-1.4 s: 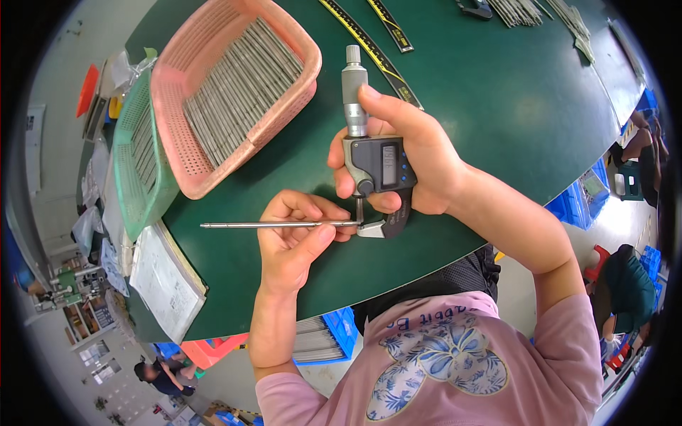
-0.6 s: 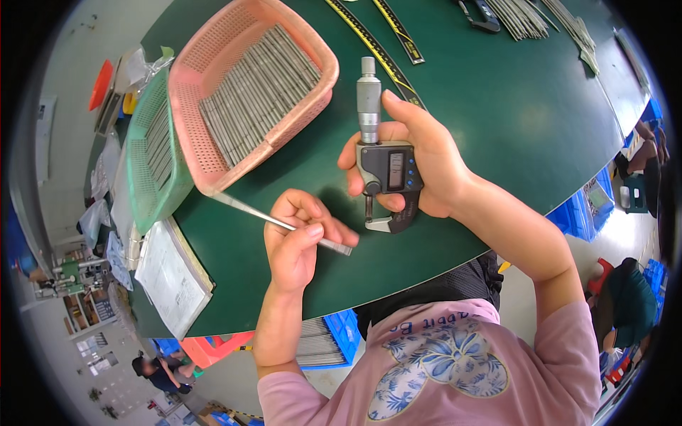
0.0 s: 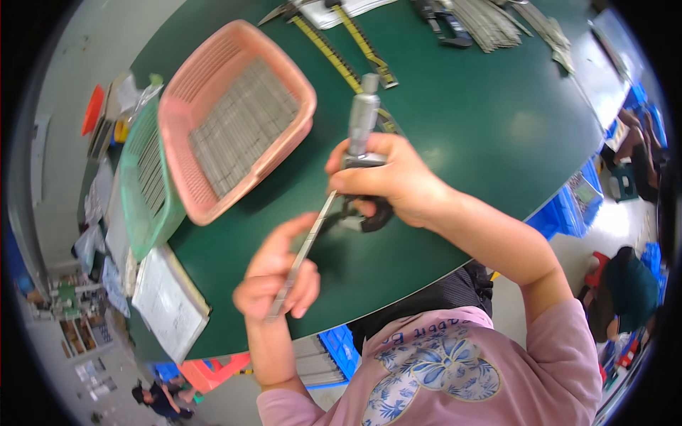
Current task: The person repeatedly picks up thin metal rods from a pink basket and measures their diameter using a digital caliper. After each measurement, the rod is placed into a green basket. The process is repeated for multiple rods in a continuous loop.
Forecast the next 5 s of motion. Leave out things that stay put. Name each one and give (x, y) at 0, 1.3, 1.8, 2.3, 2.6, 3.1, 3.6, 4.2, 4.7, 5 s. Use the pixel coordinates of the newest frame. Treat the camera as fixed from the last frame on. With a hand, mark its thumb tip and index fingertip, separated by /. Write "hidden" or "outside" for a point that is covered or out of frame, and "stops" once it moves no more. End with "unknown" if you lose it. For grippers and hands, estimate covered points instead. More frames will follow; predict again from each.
thin metal rod: (303, 253) (253, 209) (278, 216) (278, 216) (276, 217) (276, 216) (276, 226) stops
left hand: (273, 281)/(314, 219) (278, 202)/(285, 193) (314, 218)/(322, 212) (313, 218)/(321, 212) (311, 218)/(320, 212) (320, 221)/(319, 214) (327, 230)/(319, 217) (335, 231)/(322, 220) (331, 229)/(320, 221) (328, 225)/(321, 224)
right hand: (335, 182)/(335, 173) (360, 99)/(323, 156) (378, 108)/(339, 167) (369, 104)/(336, 168) (382, 99)/(335, 171) (379, 99)/(334, 171) (373, 102)/(334, 173) stops

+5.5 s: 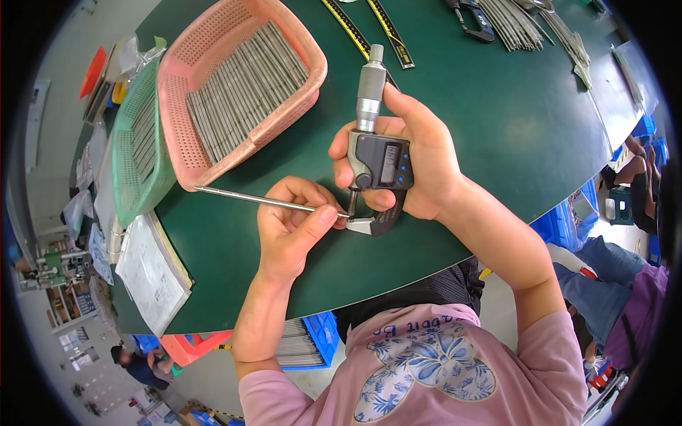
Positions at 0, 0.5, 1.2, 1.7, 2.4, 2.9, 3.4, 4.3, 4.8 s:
digital micrometer: (376, 158) (363, 157) (356, 178) (342, 184) (335, 170) hidden hidden (319, 170) (326, 167)
thin metal rod: (274, 201) (268, 209) (486, 32) outside hidden hidden hidden hidden hidden
thin metal rod: hidden hidden hidden hidden hidden hidden hidden (272, 169) (264, 188)
left hand: (332, 209)/(320, 201) (303, 208)/(309, 199) (488, 23)/(488, 58) outside/(460, 11) (206, 81)/(198, 70) (482, 137)/(471, 114) (322, 96)/(314, 90) (254, 173)/(258, 145) (279, 184)/(275, 173)
right hand: (390, 86)/(341, 152) (374, 89)/(332, 159) (328, 123)/(314, 182) (327, 125)/(313, 184) (314, 124)/(298, 176) (330, 99)/(298, 145) (324, 114)/(294, 159) (295, 159)/(297, 162) (299, 173)/(306, 170)

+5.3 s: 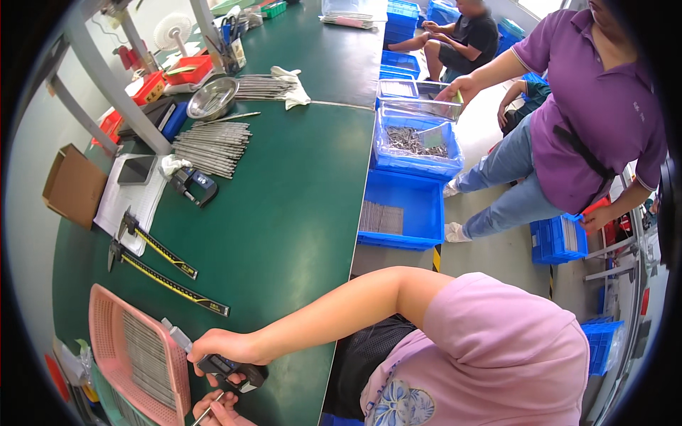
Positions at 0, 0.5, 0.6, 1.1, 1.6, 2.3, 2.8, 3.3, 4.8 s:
digital micrometer: (218, 365) (212, 364) (215, 359) (217, 346) (220, 351) (217, 356) (216, 360) (220, 354) (220, 365)
thin metal rod: (208, 409) (207, 412) (210, 407) (201, 414) (209, 409) (209, 412) (210, 410) (212, 413) outside
left hand: (211, 404)/(209, 399) (211, 403)/(210, 398) (213, 401)/(213, 397) (217, 395)/(214, 392) (232, 394)/(225, 390) (231, 397)/(224, 393) (231, 394)/(225, 392) (233, 398)/(222, 394) (218, 417)/(210, 412)
right hand: (192, 354)/(204, 373) (187, 344)/(200, 370) (188, 338)/(203, 367) (188, 310)/(196, 348) (190, 313)/(205, 362) (182, 318)/(204, 364) (180, 321)/(206, 367) (189, 319)/(207, 366) (190, 339)/(210, 379)

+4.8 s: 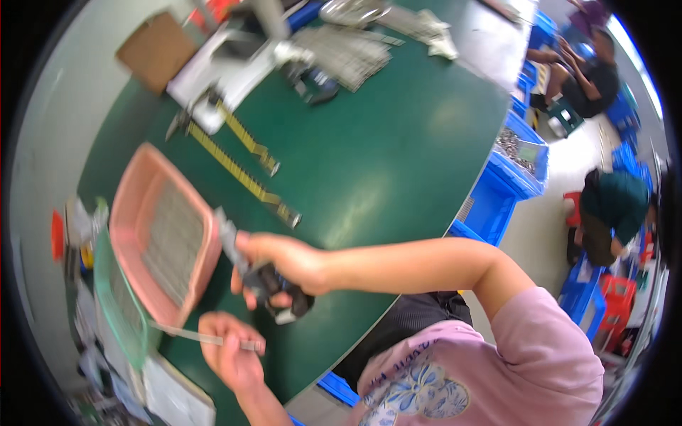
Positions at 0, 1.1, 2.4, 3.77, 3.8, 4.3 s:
digital micrometer: (263, 277) (305, 300) (279, 278) (273, 259) (273, 260) (267, 265)
thin metal rod: hidden hidden (163, 231) (207, 325) stops
left hand: (232, 334)/(223, 324) (418, 28)/(412, 41) (147, 214)/(129, 201) (250, 311)/(245, 304) (251, 312)/(246, 304) (253, 316)/(246, 305)
right hand: (242, 237)/(242, 288) (235, 282)/(255, 320) (260, 259)/(257, 290) (258, 197)/(247, 264) (258, 197)/(247, 265) (246, 208)/(248, 268)

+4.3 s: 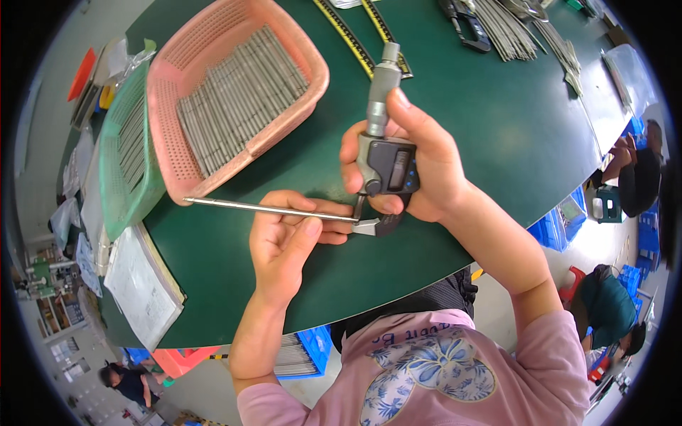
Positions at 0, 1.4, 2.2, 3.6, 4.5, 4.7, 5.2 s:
digital micrometer: (385, 162) (377, 208) (352, 196) (300, 249) (281, 278) (277, 273) (287, 188)
thin metal rod: (272, 210) (582, 107) (579, 47) (572, 35) (518, 17) hidden hidden
left hand: (315, 218)/(308, 201) (546, 139)/(523, 137) (549, 39)/(538, 44) (269, 222)/(292, 230) (252, 248)/(273, 250) (252, 241)/(273, 239) (274, 156)/(286, 120)
right hand: (401, 86)/(350, 156) (346, 147)/(329, 196) (324, 125)/(309, 186) (575, 52)/(572, 51) (521, 29)/(527, 31) (464, 45)/(464, 38) (295, 170)/(274, 170)

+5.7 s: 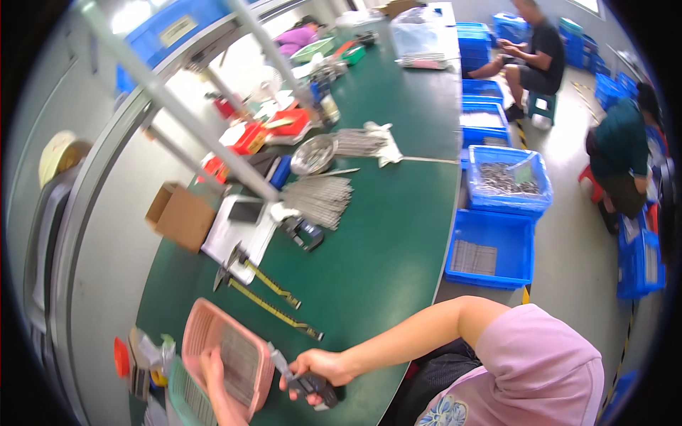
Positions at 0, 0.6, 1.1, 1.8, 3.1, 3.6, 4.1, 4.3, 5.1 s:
digital micrometer: (305, 381) (300, 376) (308, 384) (310, 381) (311, 366) stops
thin metal rod: hidden hidden hidden (225, 402) (285, 407) stops
left hand: (218, 348)/(216, 347) (222, 350)/(216, 353) (211, 358)/(206, 358) (247, 396)/(247, 396) (290, 401)/(302, 398) (299, 401)/(301, 398) (311, 402)/(301, 403) stops
right hand: (296, 373)/(285, 384) (292, 373)/(288, 385) (300, 377)/(290, 388) (301, 373)/(295, 388) (290, 330)/(295, 371) (286, 334)/(296, 373) stops

